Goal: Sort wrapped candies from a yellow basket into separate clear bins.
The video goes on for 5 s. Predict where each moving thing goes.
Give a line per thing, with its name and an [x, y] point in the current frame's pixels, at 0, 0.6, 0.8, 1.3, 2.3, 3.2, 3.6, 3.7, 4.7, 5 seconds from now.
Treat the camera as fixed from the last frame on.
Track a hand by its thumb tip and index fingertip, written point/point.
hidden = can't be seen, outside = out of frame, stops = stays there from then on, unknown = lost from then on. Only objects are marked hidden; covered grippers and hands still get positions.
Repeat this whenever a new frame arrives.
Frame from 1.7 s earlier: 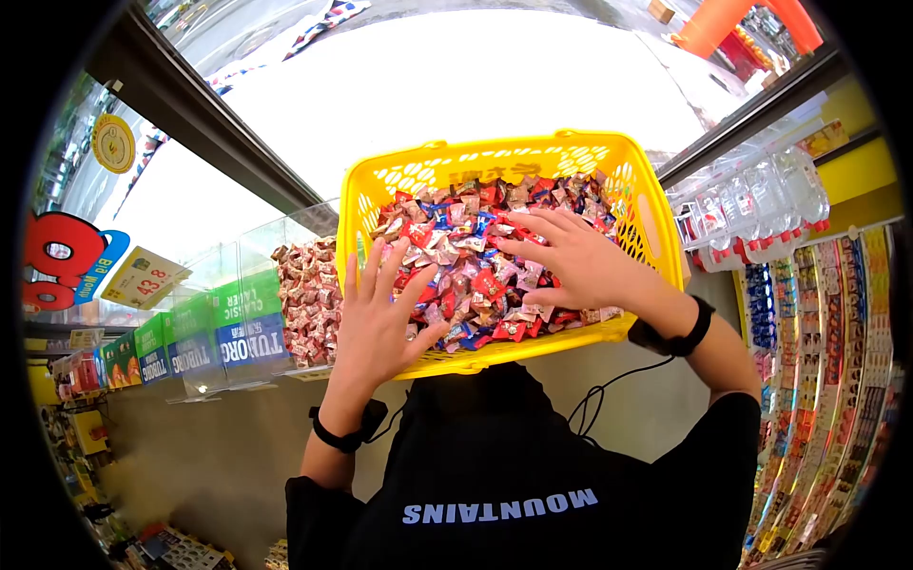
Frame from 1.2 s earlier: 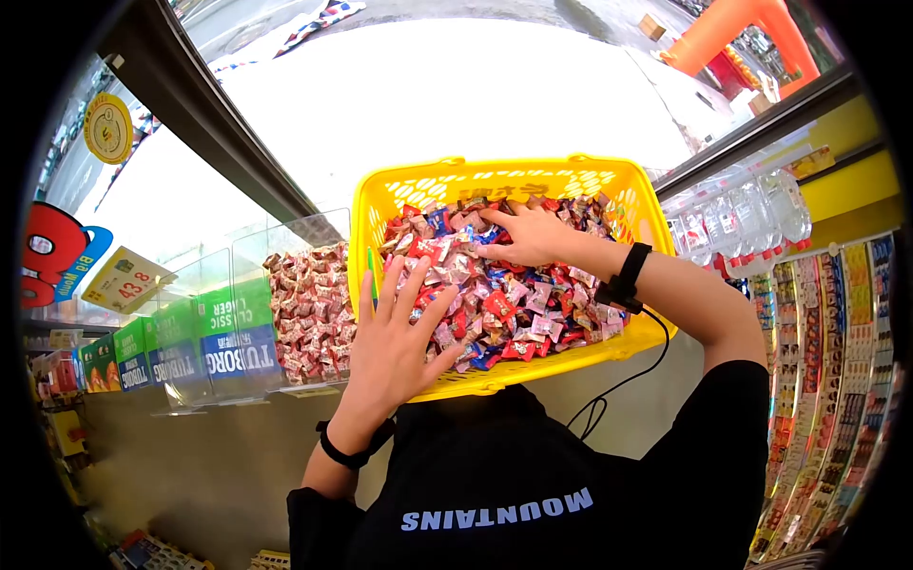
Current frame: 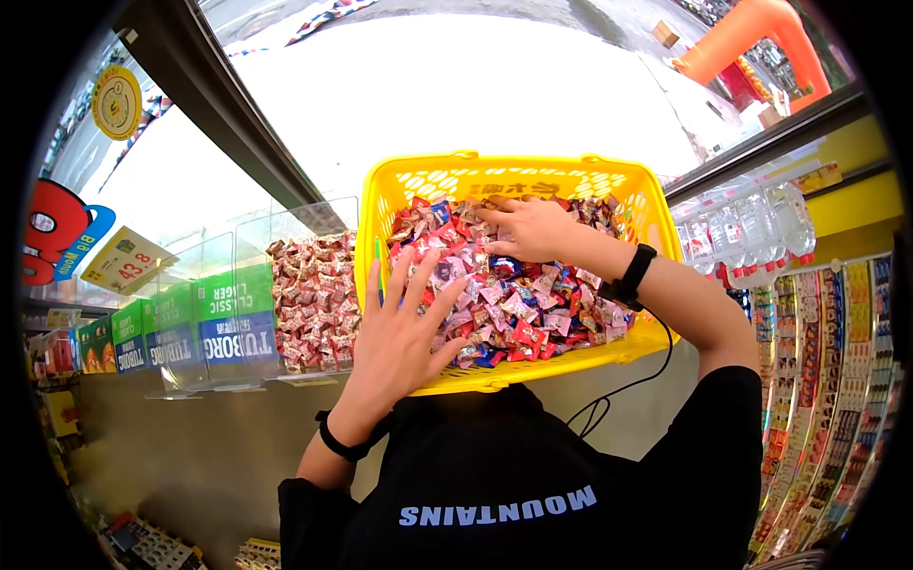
brown and cream wrapped candy: hidden [482, 254] [491, 262] [498, 296] [511, 379] [278, 368] [272, 313] [272, 297] hidden hidden
right hand: [486, 251]/[480, 214] [483, 259]/[488, 218] [499, 272]/[495, 215] [528, 392]/[500, 340] [534, 382]/[538, 371] [296, 379]/[292, 366] [338, 362]/[327, 350] [385, 349]/[380, 335] [426, 336]/[426, 322] [432, 331]/[431, 317]

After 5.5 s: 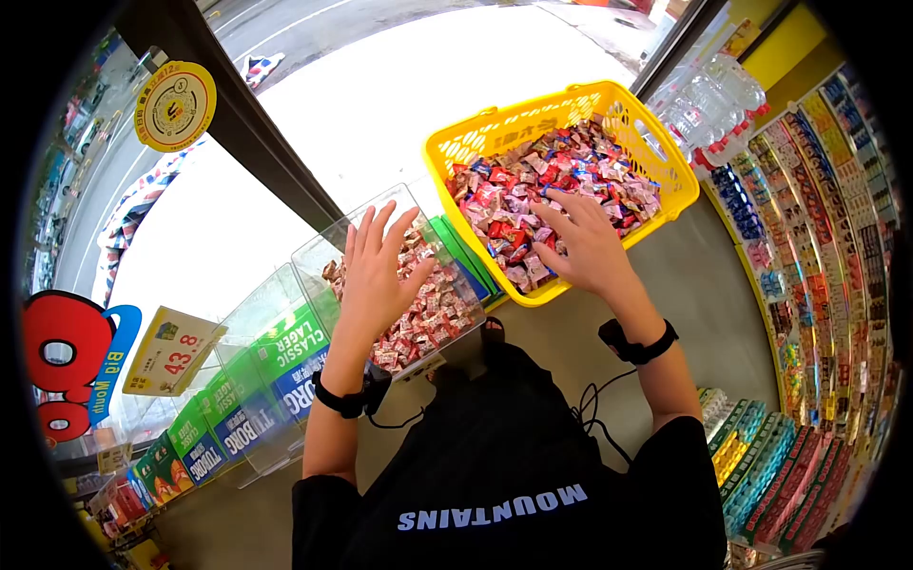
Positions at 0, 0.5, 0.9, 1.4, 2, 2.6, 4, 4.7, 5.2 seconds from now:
left hand: [426, 261]/[412, 212] [476, 254]/[465, 207] [545, 241]/[533, 196] [531, 230]/[531, 202] [518, 229]/[514, 198] [526, 225]/[512, 197] [543, 218]/[512, 190] stops
right hand: [542, 242]/[538, 206] [611, 205]/[612, 171] [648, 186]/[645, 158] [641, 172]/[624, 144] [554, 253]/[522, 255] [604, 207]/[566, 197] [562, 196]/[538, 178] [541, 212]/[499, 182] [512, 237]/[469, 221]

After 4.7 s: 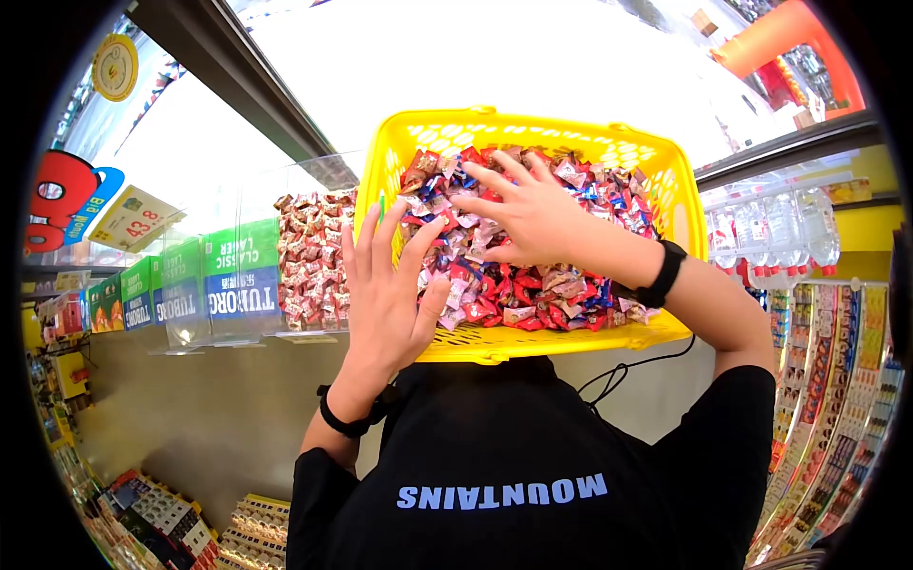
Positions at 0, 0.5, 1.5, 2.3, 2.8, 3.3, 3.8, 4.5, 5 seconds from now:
right hand: [488, 254]/[454, 198] [452, 260]/[415, 221] [532, 318]/[509, 287] [554, 321]/[540, 298] [578, 315]/[582, 292] [563, 312]/[559, 277] [530, 276]/[485, 258] [545, 259]/[502, 199] [511, 248]/[463, 196]

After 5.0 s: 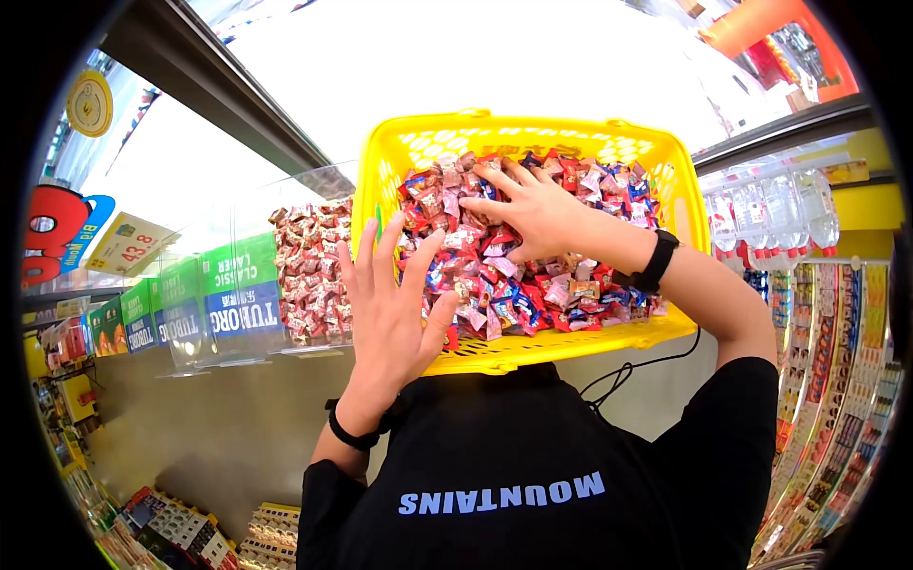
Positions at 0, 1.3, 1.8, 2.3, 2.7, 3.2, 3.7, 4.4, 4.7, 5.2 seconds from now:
brown and cream wrapped candy: hidden [518, 343] [322, 299] hidden hidden hidden hidden hidden hidden hidden
brown and cream wrapped candy: hidden hidden hidden hidden hidden [467, 284] [522, 334] [366, 383] [304, 329] hidden
left hand: [454, 291]/[436, 237] [500, 353]/[496, 335] [325, 316]/[308, 295] [331, 282]/[309, 251] [451, 306]/[469, 276] [459, 294]/[454, 283] [498, 343]/[506, 333] [365, 388]/[354, 366] [303, 338]/[295, 323] [340, 332]/[336, 318]
right hand: [512, 252]/[461, 202] [537, 346]/[532, 325] [529, 331]/[527, 299] [531, 321]/[534, 301] [564, 310]/[569, 289] [556, 319]/[563, 298] [539, 335]/[536, 319] [395, 380]/[387, 375] [400, 336]/[383, 326] [519, 344]/[520, 333]

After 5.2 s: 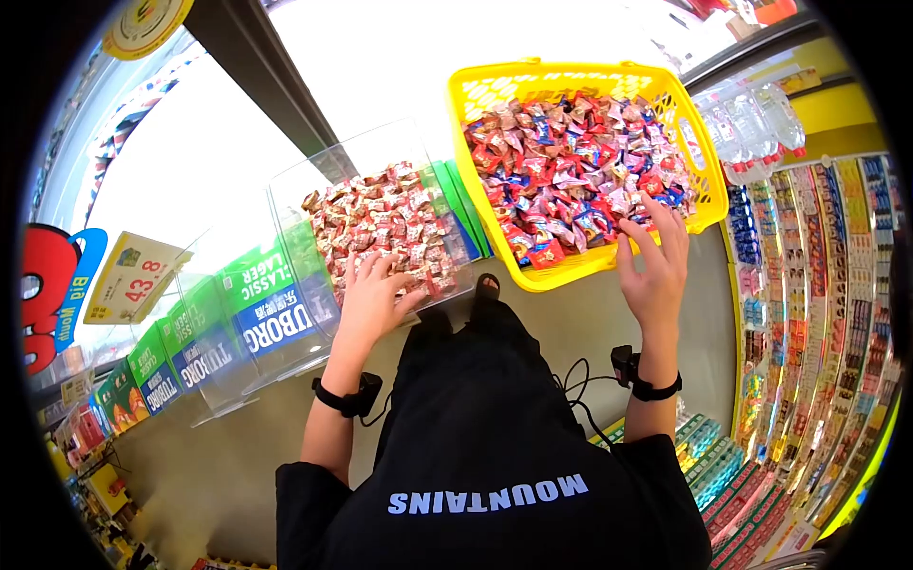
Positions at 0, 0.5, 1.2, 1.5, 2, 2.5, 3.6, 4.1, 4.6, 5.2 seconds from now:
pale pink wrapped candy: hidden hidden [563, 224] [596, 234] [561, 264] [519, 282] hidden hidden hidden hidden
left hand: [418, 296]/[407, 284] [488, 237]/[496, 205] [559, 234]/[557, 218] [588, 242]/[590, 228] [546, 274]/[545, 263] [514, 295]/[508, 270] [459, 253]/[456, 218] [555, 218]/[558, 192] [535, 238]/[539, 221] [543, 227]/[569, 206]
right hand: [623, 236]/[626, 223] [663, 206]/[667, 192] [662, 198]/[669, 180] [639, 234]/[652, 214] [574, 267]/[579, 251] [545, 281]/[542, 275] [576, 246]/[572, 224] [640, 196]/[642, 180] stops

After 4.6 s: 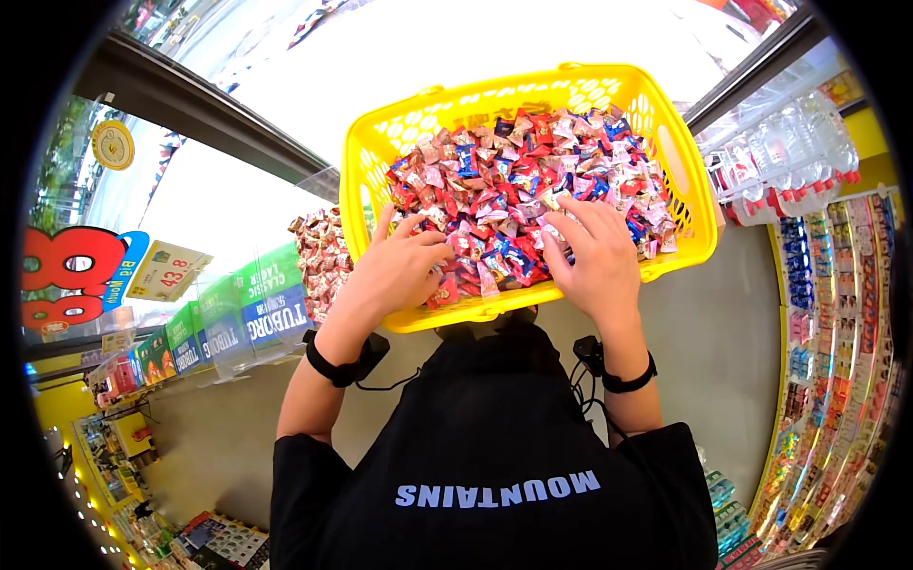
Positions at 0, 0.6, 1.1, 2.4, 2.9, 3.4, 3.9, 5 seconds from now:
brown and cream wrapped candy: [445, 266] hidden hidden [335, 308] hidden hidden hidden hidden
brown and cream wrapped candy: hidden hidden hidden hidden hidden hidden [467, 183] [371, 313]
left hand: [433, 277]/[445, 259] [410, 271]/[440, 249] [392, 300]/[426, 263] [330, 322]/[320, 302] [352, 287]/[346, 276] [354, 292]/[350, 286] [348, 294]/[346, 290] [373, 324]/[361, 307]
right hand: [550, 236]/[553, 217] [547, 234]/[551, 218] [435, 265]/[431, 245] [346, 317]/[343, 305] [349, 305]/[352, 296] [472, 219]/[471, 197] [472, 197]/[475, 189] [392, 320]/[380, 302]

